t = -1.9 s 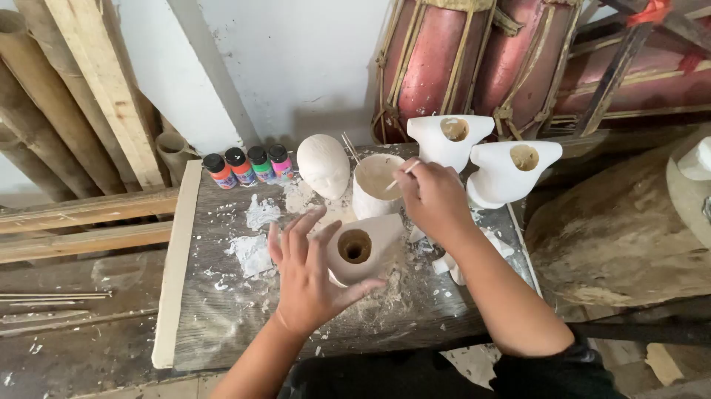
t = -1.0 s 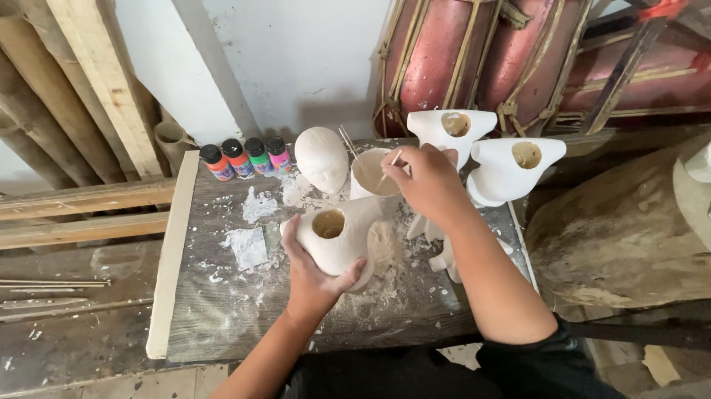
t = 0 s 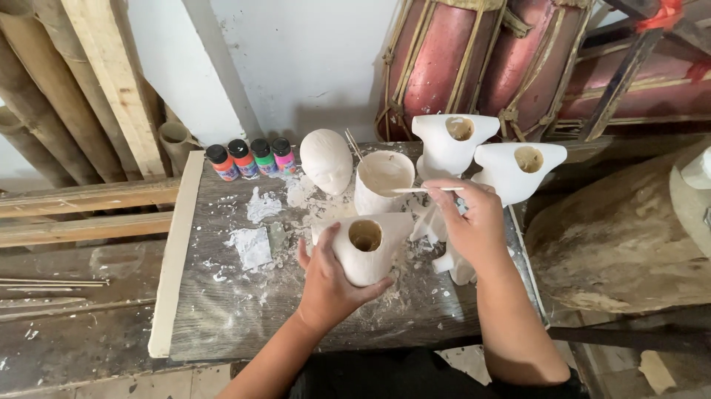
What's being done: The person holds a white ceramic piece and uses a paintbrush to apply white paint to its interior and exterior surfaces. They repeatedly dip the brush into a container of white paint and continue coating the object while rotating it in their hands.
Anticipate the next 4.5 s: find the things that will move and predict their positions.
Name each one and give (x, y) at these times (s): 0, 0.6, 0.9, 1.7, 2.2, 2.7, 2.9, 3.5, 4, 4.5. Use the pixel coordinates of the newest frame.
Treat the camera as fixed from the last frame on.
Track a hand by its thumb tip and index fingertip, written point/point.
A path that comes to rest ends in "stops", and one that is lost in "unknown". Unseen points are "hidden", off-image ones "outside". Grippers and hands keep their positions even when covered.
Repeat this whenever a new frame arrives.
white torso figure with neck hole: (366, 246) (351, 238) (353, 242) stops
thin white paintbrush: (428, 190) (438, 197) (436, 216) (430, 240) (434, 245) (430, 247) (455, 234) (449, 239) (434, 251) (431, 254)
left hand: (390, 284)/(336, 227) (379, 276)/(318, 220) (380, 279)/(319, 225) stops
right hand: (428, 189)/(421, 185) (459, 202)/(452, 198) (450, 219)/(445, 214) (442, 239)/(434, 240) (445, 242)/(435, 243) (436, 243)/(426, 247) (461, 235)/(449, 237) (456, 238)/(443, 239) (440, 248)/(429, 251) (432, 251)/(423, 253)

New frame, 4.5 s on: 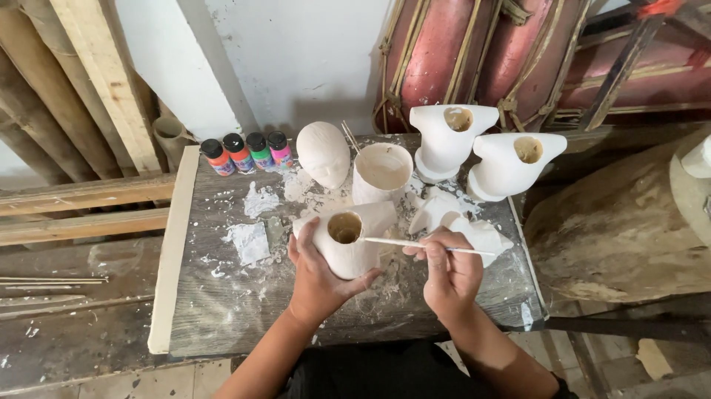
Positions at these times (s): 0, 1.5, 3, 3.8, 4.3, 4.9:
thin white paintbrush: (429, 246) (454, 229) (429, 231) (442, 218) (448, 221) (435, 227)
right hand: (430, 243)/(421, 245) (458, 226)/(448, 229) (432, 227)/(420, 232) (444, 215)/(433, 218) (453, 218)/(441, 221) (442, 221)/(430, 226)

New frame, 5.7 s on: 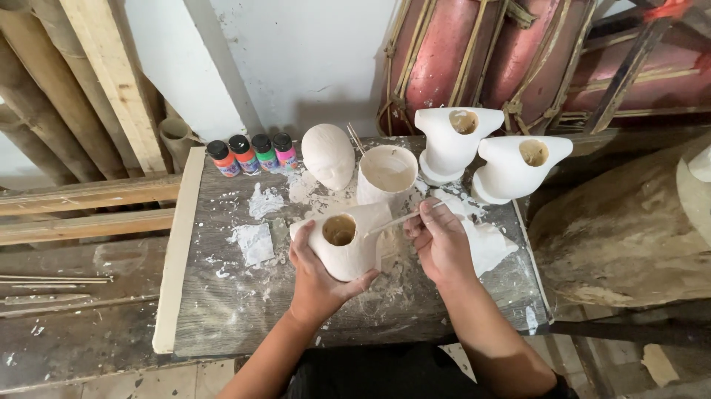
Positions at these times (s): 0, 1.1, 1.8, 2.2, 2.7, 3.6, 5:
thin white paintbrush: (404, 218) (409, 216) (412, 216) (409, 218) (435, 227) (408, 269) (415, 265)
right hand: (423, 205)/(418, 210) (429, 196)/(429, 216) (429, 195)/(430, 216) (426, 194)/(430, 217) (440, 226)/(443, 227) (396, 262)/(392, 261) (404, 257)/(402, 255)

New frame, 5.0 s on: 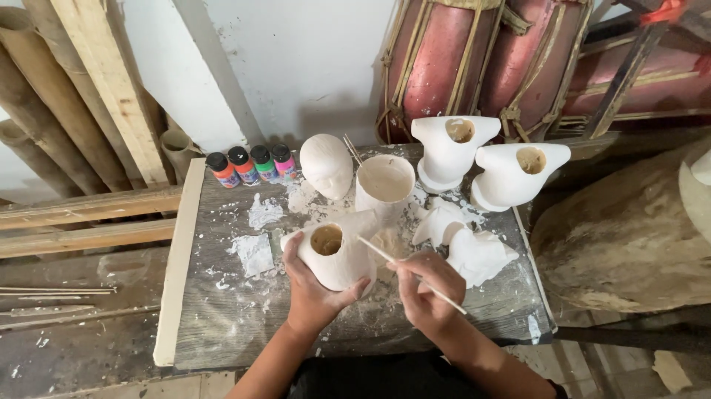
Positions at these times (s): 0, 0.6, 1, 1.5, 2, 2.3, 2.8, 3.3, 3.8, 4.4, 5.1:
thin white paintbrush: (412, 275) (430, 263) (430, 263) (420, 273) (422, 264) (410, 277) (412, 271) (422, 267) (427, 263) (406, 276) (415, 268)
right hand: (402, 267)/(399, 265) (420, 255)/(416, 247) (420, 257)/(417, 247) (409, 268)/(404, 262) (408, 257)/(404, 251) (399, 272)/(393, 267) (403, 267)/(398, 262) (410, 261)/(407, 252) (417, 256)/(412, 247) (396, 271)/(391, 266) (402, 264)/(397, 257)

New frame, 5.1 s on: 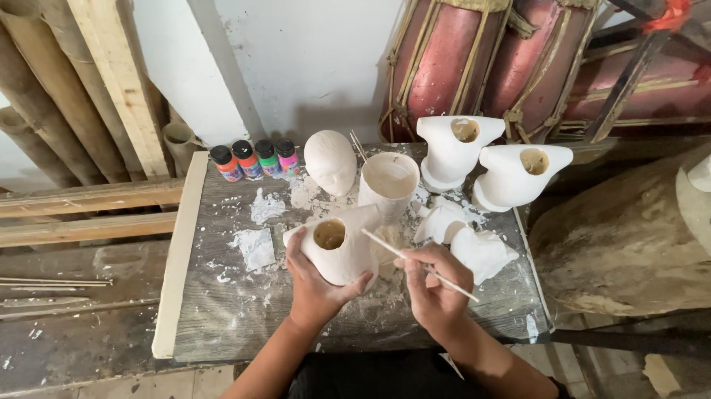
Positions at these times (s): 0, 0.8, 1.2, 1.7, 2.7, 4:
thin white paintbrush: (420, 265) (421, 266) (416, 269) (421, 259) (434, 251) (392, 230)
left hand: (369, 281)/(303, 232) (375, 281)/(307, 234) (377, 284)/(308, 236) (376, 280)/(307, 234) (372, 279)/(304, 233) (357, 266)/(288, 221)
right hand: (407, 260)/(402, 253) (406, 261)/(401, 255) (402, 266)/(396, 261) (406, 253)/(401, 247) (421, 246)/(413, 238) (392, 227)/(387, 225)

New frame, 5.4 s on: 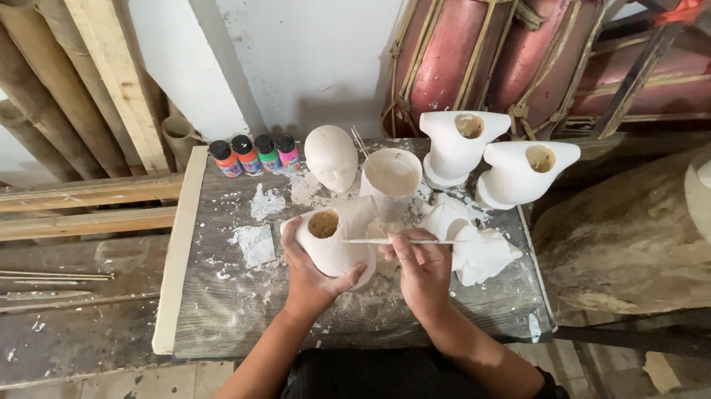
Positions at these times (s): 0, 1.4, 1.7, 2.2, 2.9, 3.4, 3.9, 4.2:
thin white paintbrush: (404, 242) (446, 230) (450, 226) (458, 234) (419, 270) (409, 282) (407, 276) (429, 262)
right hand: (393, 236)/(389, 233) (433, 224)/(427, 222) (437, 220)/(431, 219) (443, 229)/(445, 227) (415, 270)/(410, 263) (404, 285)/(397, 270) (402, 277)/(392, 263) (424, 263)/(417, 250)

